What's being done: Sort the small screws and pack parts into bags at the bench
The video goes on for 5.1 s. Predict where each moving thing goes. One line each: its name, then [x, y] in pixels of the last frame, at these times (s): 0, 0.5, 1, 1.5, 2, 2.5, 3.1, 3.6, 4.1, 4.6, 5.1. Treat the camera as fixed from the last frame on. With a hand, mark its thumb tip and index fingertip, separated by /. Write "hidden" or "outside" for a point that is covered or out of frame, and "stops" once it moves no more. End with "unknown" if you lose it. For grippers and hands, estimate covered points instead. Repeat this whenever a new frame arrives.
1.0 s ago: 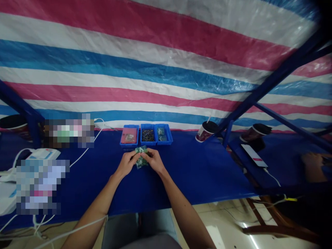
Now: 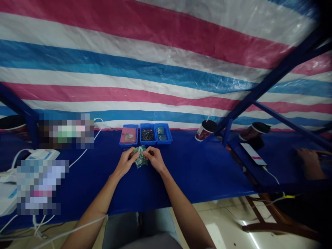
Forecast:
small clear bag of green parts: [140, 152] [140, 152] [140, 152] [139, 153] [140, 152] [146, 147] [160, 133] stops
left hand: [140, 153]/[138, 156] [140, 154]/[137, 159] [139, 153]/[137, 158] [141, 155]/[139, 159] [142, 157]/[134, 161] [140, 154]/[142, 158] [138, 152]/[140, 153] [134, 149]/[136, 150] [134, 149]/[136, 150] [138, 154]/[139, 155] [137, 152]/[133, 162]
right hand: [143, 152]/[146, 156] [142, 153]/[144, 155] [142, 155]/[145, 157] [142, 154]/[143, 155] [142, 156]/[142, 153] [151, 145]/[154, 145] [162, 133]/[163, 134] [150, 140]/[153, 143] [138, 158]/[147, 158] [143, 152]/[147, 153] [142, 154]/[146, 157]

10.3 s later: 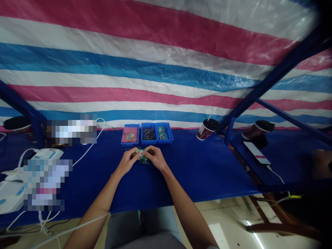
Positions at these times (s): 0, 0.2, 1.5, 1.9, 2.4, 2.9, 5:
small clear bag of green parts: [141, 153] [141, 152] [153, 141] [162, 129] [163, 131] stops
left hand: [141, 153]/[140, 158] [142, 154]/[140, 156] [139, 151]/[137, 159] [137, 149]/[136, 158] [137, 149]/[136, 158] [135, 148]/[135, 156] [141, 153]/[140, 149]
right hand: [143, 153]/[144, 153] [144, 152]/[145, 152] [159, 137]/[159, 138] [165, 123]/[166, 124] [163, 124]/[165, 124] [162, 129]/[161, 131] unknown

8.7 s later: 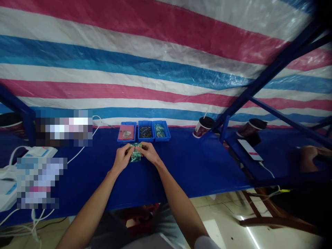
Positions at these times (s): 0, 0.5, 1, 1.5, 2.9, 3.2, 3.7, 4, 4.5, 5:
left hand: [135, 148]/[130, 154] [137, 149]/[132, 156] [135, 148]/[131, 156] [135, 149]/[131, 157] [136, 149]/[130, 157] [134, 148]/[131, 157] [135, 149]/[132, 155] [133, 146]/[132, 147] [134, 147]/[134, 150] [136, 149]/[134, 154]
right hand: [136, 147]/[139, 151] [139, 144]/[141, 148] [138, 147]/[141, 151] [137, 147]/[139, 151] [138, 146]/[140, 149] [137, 148]/[140, 150] [139, 146]/[142, 150] [141, 145]/[144, 149] [142, 146]/[139, 142] [139, 146]/[140, 150]

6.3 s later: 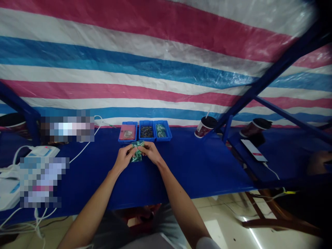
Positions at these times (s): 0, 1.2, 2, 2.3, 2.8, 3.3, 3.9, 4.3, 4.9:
small clear bag of green parts: [137, 148] [137, 147] [137, 147] [138, 148] [136, 149] [137, 149] [137, 148] [137, 149] [161, 129]
right hand: [138, 147]/[140, 151] [138, 148]/[138, 150] [138, 149]/[140, 153] [138, 149]/[139, 155] [140, 145]/[141, 154] [138, 147]/[141, 153] [139, 146]/[143, 149] [138, 148]/[140, 149] [163, 127]/[164, 126]

